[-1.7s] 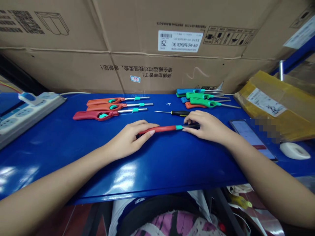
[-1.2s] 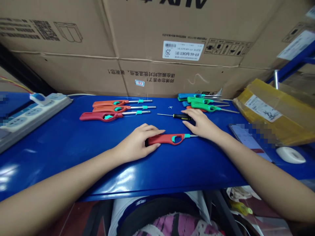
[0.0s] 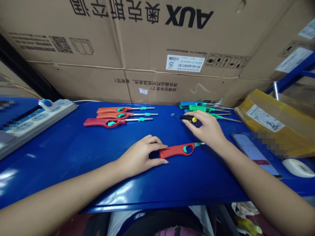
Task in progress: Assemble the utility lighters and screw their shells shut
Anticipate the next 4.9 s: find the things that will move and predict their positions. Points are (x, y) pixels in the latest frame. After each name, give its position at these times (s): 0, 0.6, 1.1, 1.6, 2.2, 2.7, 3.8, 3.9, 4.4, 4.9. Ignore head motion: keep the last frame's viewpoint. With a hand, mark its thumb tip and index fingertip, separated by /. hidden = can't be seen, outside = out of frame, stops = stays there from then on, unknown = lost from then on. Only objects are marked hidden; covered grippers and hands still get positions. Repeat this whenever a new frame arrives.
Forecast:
black and yellow screwdriver: (187, 118) (193, 126) (192, 134) (195, 127) (194, 127) (193, 127) (192, 131) (193, 132) (190, 136) (188, 136)
small silver screw: hidden (162, 135) (164, 140) (162, 136) (162, 136) (161, 135) (168, 151) (169, 153) (167, 156) (168, 156)
left hand: (168, 163)/(169, 148) (163, 137)/(165, 146) (164, 139)/(164, 142) (162, 137)/(163, 138) (161, 135)/(162, 137) (161, 135)/(162, 137) (170, 165)/(173, 151) (172, 166)/(174, 151) stops
right hand: (185, 120)/(184, 116) (199, 117)/(196, 121) (198, 126)/(194, 129) (205, 118)/(200, 121) (205, 118)/(199, 121) (203, 118)/(198, 120) (201, 118)/(197, 120) (201, 118)/(197, 121) (196, 121)/(193, 125) (194, 121)/(191, 126)

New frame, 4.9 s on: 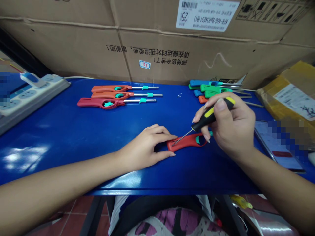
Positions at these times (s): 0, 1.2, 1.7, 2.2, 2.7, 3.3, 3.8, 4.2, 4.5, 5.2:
black and yellow screwdriver: (203, 121) (207, 126) (206, 126) (203, 124) (201, 122) (202, 124) (201, 127) (202, 126) (203, 128) (206, 132)
right hand: (215, 99)/(207, 107) (215, 115)/(211, 114) (215, 117)/(211, 113) (211, 126)/(216, 101) (203, 128)/(211, 93) (203, 128)/(212, 95) (212, 127)/(220, 88) (215, 123)/(216, 85) unknown

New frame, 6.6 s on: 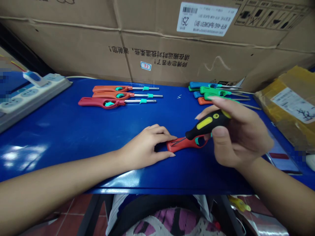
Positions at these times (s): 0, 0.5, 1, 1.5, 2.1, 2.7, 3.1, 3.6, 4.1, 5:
right hand: (210, 129)/(216, 99) (202, 132)/(213, 106) (217, 128)/(218, 101) (211, 131)/(209, 103) (198, 138)/(203, 111) (208, 134)/(212, 102) (204, 132)/(210, 104) (208, 133)/(213, 101) (215, 126)/(209, 97) (202, 130)/(206, 105)

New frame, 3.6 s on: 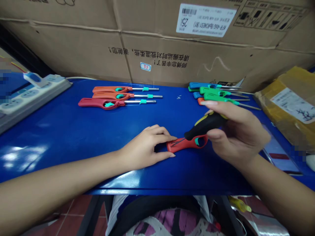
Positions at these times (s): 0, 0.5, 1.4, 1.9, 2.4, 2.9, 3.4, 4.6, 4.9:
orange-red utility lighter: (190, 143) (189, 143) (189, 143) (189, 144) (189, 145) (187, 145) (188, 143) (177, 147) (185, 144)
black and yellow screwdriver: (198, 128) (196, 128) (195, 128) (195, 132) (193, 134) (196, 135) (194, 128) (195, 138) (193, 131)
right hand: (207, 133)/(212, 102) (214, 127)/(208, 98) (202, 130)/(205, 106) (199, 138)/(196, 115) (198, 143)/(198, 121) (194, 145)/(195, 119) (192, 135)/(197, 107) (185, 151)/(190, 126) (197, 138)/(194, 108)

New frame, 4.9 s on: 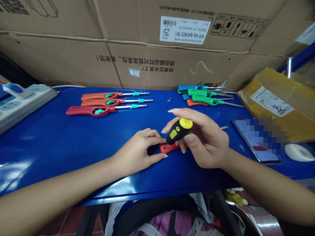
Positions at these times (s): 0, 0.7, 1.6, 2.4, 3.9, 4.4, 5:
orange-red utility lighter: (176, 145) (186, 142) (177, 140) (197, 86) (201, 91) (204, 93) (201, 94)
black and yellow screwdriver: (176, 132) hidden (214, 125) (210, 118) (196, 117) (196, 117) (194, 115)
left hand: (167, 155)/(170, 144) (166, 153)/(169, 145) (165, 149)/(168, 138) (187, 90)/(185, 87) (196, 94)/(195, 88) (197, 92)/(194, 87) (144, 107)/(145, 104)
right hand: (182, 139)/(174, 112) (170, 153)/(170, 130) (194, 106)/(190, 103) (202, 98)/(202, 103) (194, 96)/(189, 97) (194, 96)/(190, 98) (191, 94)/(186, 96)

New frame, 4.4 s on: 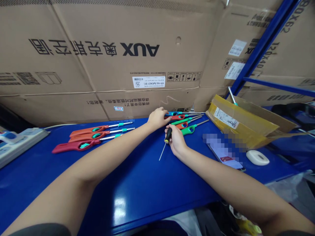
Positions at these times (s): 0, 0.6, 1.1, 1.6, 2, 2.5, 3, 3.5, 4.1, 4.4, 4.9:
black and yellow screwdriver: (167, 140) (166, 138) (154, 136) (147, 136) (151, 139) stops
crimson utility lighter: (81, 146) (81, 146) (80, 146) (107, 156) (128, 162) (109, 168) (134, 173) (139, 165) (138, 167) (137, 165) (137, 163)
left hand: (170, 118)/(168, 114) (125, 137)/(127, 134) (80, 151)/(84, 141) (105, 161)/(110, 152) (119, 175)/(126, 163) (84, 177)/(97, 173) (122, 177)/(134, 167) (132, 178)/(137, 170) (133, 180)/(137, 173) (132, 180)/(137, 175) (132, 180)/(139, 174)
right hand: (166, 122)/(165, 123) (164, 121)/(162, 122) (155, 136)/(161, 132) (152, 143)/(151, 141) (145, 161)/(139, 147) (165, 140)/(160, 133) (149, 153)/(153, 158) (150, 162)/(151, 159) (150, 165)/(152, 169) (151, 169)/(152, 172) (149, 161)/(152, 165)

